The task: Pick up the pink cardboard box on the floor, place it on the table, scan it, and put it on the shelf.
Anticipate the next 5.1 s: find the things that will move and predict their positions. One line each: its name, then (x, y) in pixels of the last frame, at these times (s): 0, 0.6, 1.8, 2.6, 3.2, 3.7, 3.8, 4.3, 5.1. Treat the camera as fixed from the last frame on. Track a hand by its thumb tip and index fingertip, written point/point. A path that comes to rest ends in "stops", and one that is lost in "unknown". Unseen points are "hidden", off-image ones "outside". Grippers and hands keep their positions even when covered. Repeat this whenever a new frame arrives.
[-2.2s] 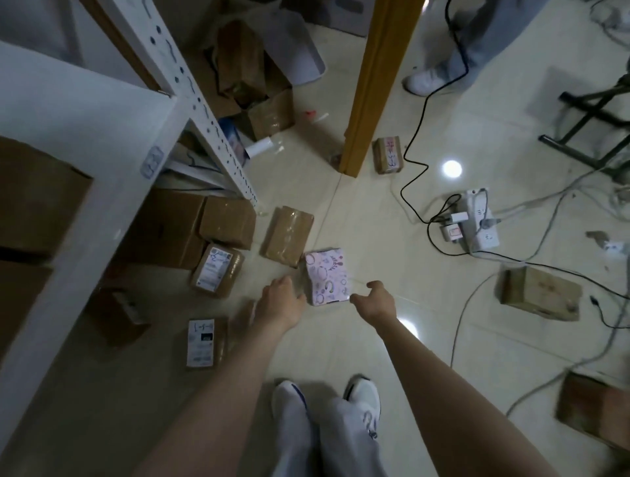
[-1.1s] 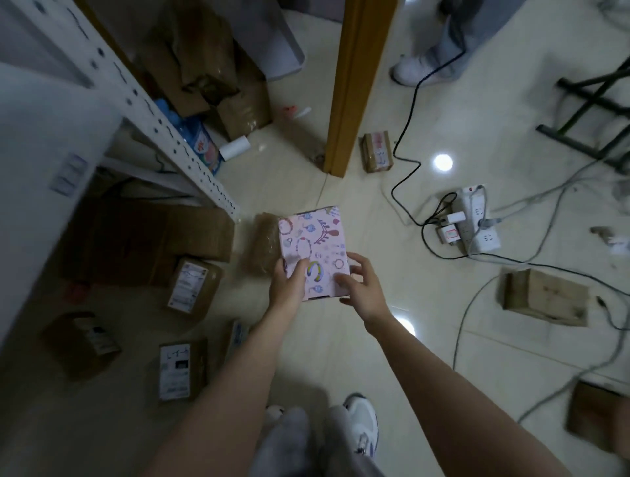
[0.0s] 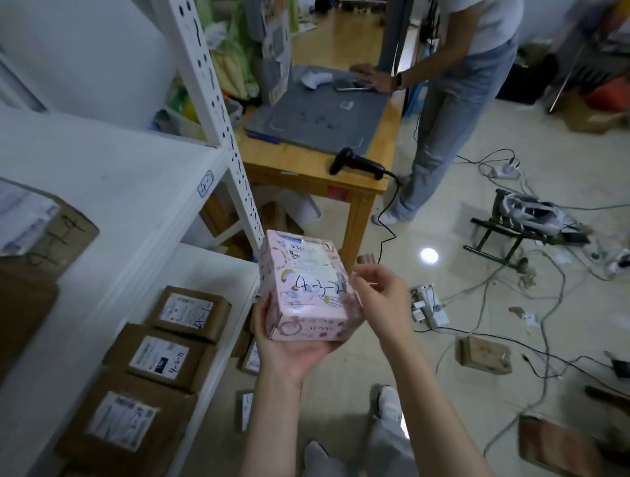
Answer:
pink patterned cardboard box: (307, 287) (340, 183) (319, 151) (306, 146) (310, 140) (316, 140) (317, 140) (312, 155) (313, 164)
black handheld barcode scanner: (355, 164) (355, 164) (358, 154) (346, 153) (338, 111) (344, 114) (345, 115) (356, 132) (356, 150)
left hand: (279, 287)/(328, 274) (334, 200)/(342, 170) (323, 148)/(304, 154) (313, 140)/(292, 159) (326, 134)/(300, 147) (333, 133)/(305, 147) (334, 132)/(305, 146) (323, 154)/(304, 166) (320, 164)/(307, 178)
right hand: (350, 278)/(349, 272) (380, 177)/(356, 187) (381, 146)/(383, 143) (354, 158)/(357, 160) (344, 129)/(345, 123) (350, 136)/(346, 126) (351, 137)/(348, 128) (362, 153)/(355, 145) (355, 171)/(355, 151)

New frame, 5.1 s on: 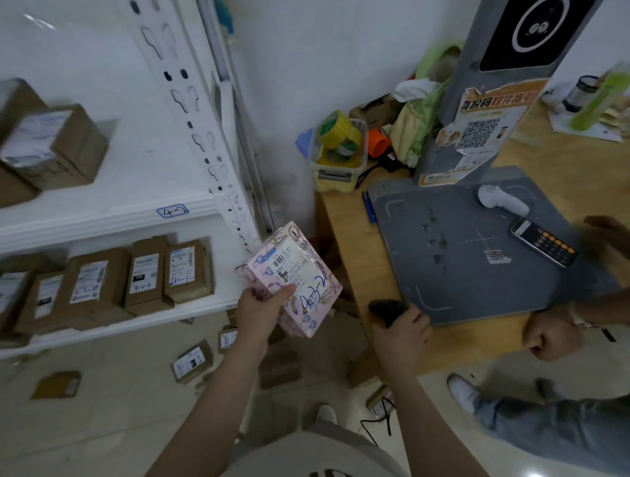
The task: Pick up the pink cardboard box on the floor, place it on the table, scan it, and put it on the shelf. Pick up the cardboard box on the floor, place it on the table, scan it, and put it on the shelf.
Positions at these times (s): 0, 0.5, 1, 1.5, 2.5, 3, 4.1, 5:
pink patterned cardboard box: (290, 279) (194, 283) outside hidden hidden hidden hidden hidden
black handheld barcode scanner: (388, 312) (368, 345) hidden hidden hidden hidden hidden hidden
left hand: (294, 286)/(275, 284) (186, 286)/(182, 282) outside unknown
right hand: (375, 327)/(406, 311) (252, 269)/(264, 253) outside unknown

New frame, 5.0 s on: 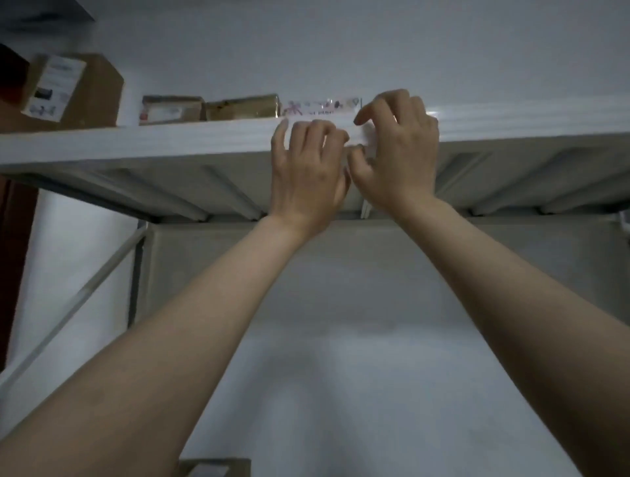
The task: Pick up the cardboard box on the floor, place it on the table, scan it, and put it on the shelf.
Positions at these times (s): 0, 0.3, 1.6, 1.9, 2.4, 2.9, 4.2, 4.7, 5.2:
left hand: (339, 156)/(335, 146) (422, 374)/(418, 369) unknown
right hand: (361, 144)/(362, 122) (433, 377)/(432, 358) unknown

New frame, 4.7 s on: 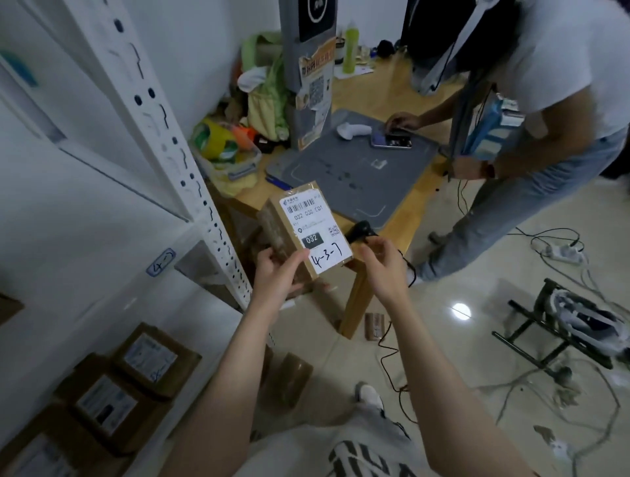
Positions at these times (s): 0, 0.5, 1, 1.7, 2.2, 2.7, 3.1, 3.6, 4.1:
brown cardboard box marked 4-3-7: (306, 231) (320, 208) (296, 223) (240, 238) (238, 259) (232, 260) (240, 253) (268, 235) (289, 237)
black handheld barcode scanner: (362, 232) (363, 234) (335, 224) (283, 216) (286, 228) (281, 228) (289, 224) (320, 193) (355, 224)
left hand: (305, 251)/(280, 244) (320, 224)/(300, 229) (296, 244)/(282, 249) (265, 259)/(217, 269) (269, 277)/(216, 286) (264, 275)/(211, 286) (268, 269)/(220, 281) (285, 257)/(246, 267) (298, 256)/(264, 268)
right hand: (362, 244)/(366, 240) (366, 239)/(377, 239) (350, 242)/(351, 239) (306, 241)/(293, 222) (296, 256)/(301, 245) (289, 256)/(291, 247) (294, 253)/(297, 241) (315, 224)/(320, 213) (361, 246)/(358, 240)

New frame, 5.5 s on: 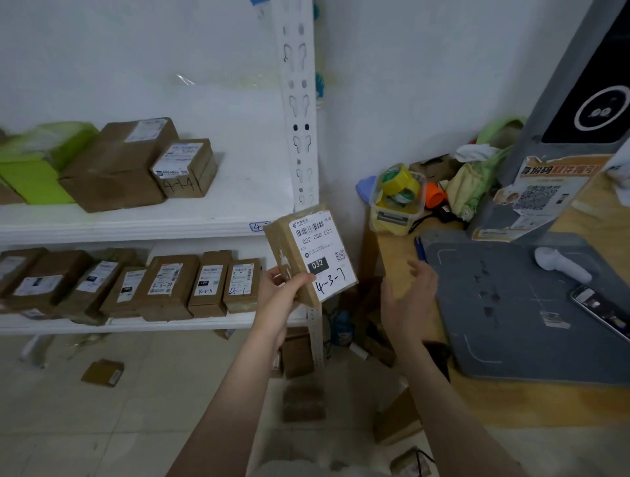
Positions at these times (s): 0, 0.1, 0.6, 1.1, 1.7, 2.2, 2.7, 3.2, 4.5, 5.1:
brown cardboard box marked 4-3-7: (312, 256) (292, 243) (9, 169) hidden hidden hidden hidden hidden hidden hidden
left hand: (312, 277)/(295, 266) (291, 267)/(279, 259) outside/(22, 201) unknown
right hand: (387, 276)/(411, 262) (359, 251)/(376, 237) (29, 176)/(51, 131) unknown

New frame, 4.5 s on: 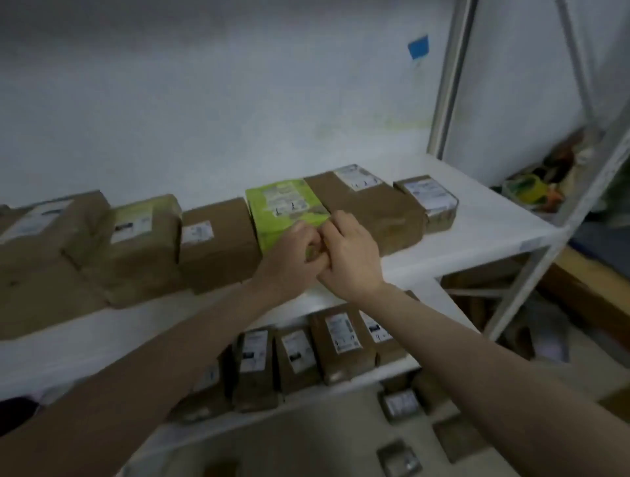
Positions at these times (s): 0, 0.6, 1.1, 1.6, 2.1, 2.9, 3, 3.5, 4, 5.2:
brown cardboard box marked 4-3-5: (399, 459) (399, 459) (399, 459) (407, 462) (454, 444) (556, 435) (588, 443) outside outside outside
left hand: (324, 254)/(311, 257) (415, 449)/(405, 454) outside/(391, 451) outside/(393, 447) (460, 460)/(435, 438) (507, 417)/(528, 439) (529, 419)/(571, 460) outside outside outside
right hand: (323, 254)/(325, 247) (434, 443)/(440, 442) outside/(441, 474) outside/(441, 473) (469, 454)/(476, 457) outside/(576, 476) outside/(598, 469) outside outside outside

